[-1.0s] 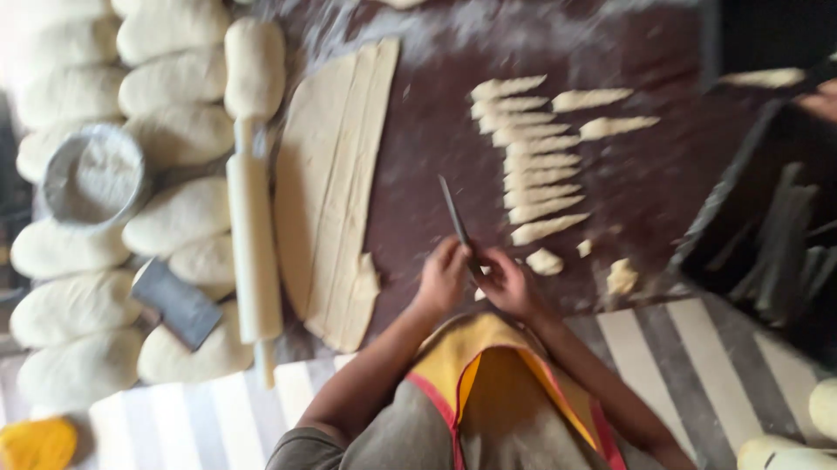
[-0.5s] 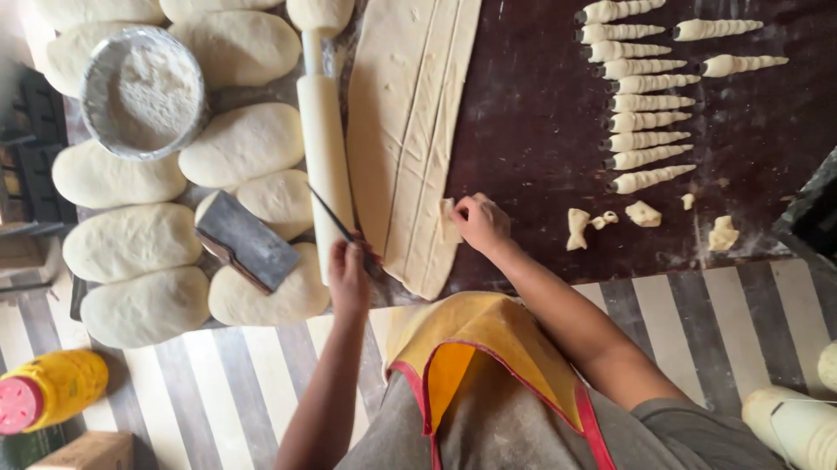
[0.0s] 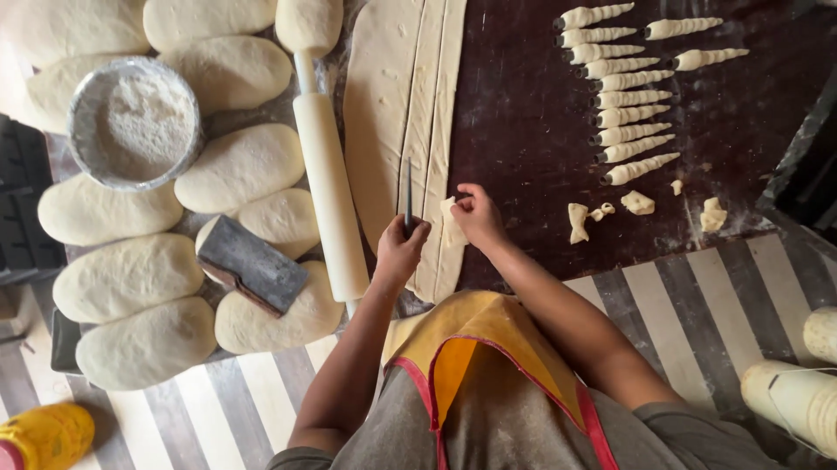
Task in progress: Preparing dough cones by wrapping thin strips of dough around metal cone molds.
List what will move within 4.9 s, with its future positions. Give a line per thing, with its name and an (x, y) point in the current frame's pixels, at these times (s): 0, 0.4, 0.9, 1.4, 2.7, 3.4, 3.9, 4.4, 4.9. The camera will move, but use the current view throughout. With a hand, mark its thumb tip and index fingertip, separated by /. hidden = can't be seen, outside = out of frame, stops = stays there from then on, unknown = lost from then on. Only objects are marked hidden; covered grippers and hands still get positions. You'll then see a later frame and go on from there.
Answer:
metal cone mold: (407, 198) (456, 197) (458, 219) (453, 220) (458, 230) (463, 234) (463, 228) (463, 221) (465, 219)
thin dough strip: (451, 222) (458, 240) (475, 219) (472, 223) (472, 228) (477, 229) (478, 222) (473, 219) (473, 217)
left hand: (427, 225)/(423, 228) (458, 217)/(453, 211) (435, 239)/(439, 218) (438, 244)/(436, 231) (438, 255)/(441, 248) (438, 253)/(452, 249) (428, 243)/(438, 240) (421, 236)/(428, 229) (421, 237)/(427, 238)
right hand: (452, 208)/(459, 189) (457, 226)/(452, 205) (478, 207)/(467, 197) (475, 203)/(465, 191) (474, 221)/(459, 209) (470, 227)/(457, 218) (469, 227)/(456, 215) (458, 232)/(451, 216) (456, 236)/(444, 221)

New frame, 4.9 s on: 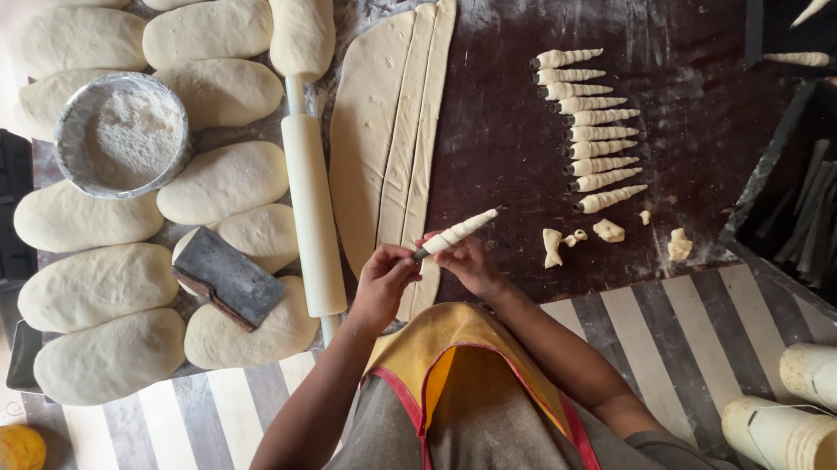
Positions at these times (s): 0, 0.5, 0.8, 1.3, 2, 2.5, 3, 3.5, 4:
metal cone mold: (447, 239) (451, 240) (450, 246) (456, 251) (458, 249) (457, 244) (457, 233) (458, 224) (468, 238)
left hand: (404, 255)/(409, 255) (410, 259)/(410, 255) (408, 260)/(410, 254) (410, 263)/(411, 260) (408, 260)/(411, 262) (418, 265)/(416, 260) (423, 264)/(419, 264) (429, 259)/(421, 257) (440, 259)/(425, 240)
right hand: (437, 255)/(427, 240) (435, 259)/(426, 241) (436, 259)/(428, 238) (431, 267)/(424, 246) (433, 267)/(425, 249) (434, 266)/(425, 250) (442, 260)/(427, 251) (444, 259)/(437, 255) (438, 269)/(435, 253)

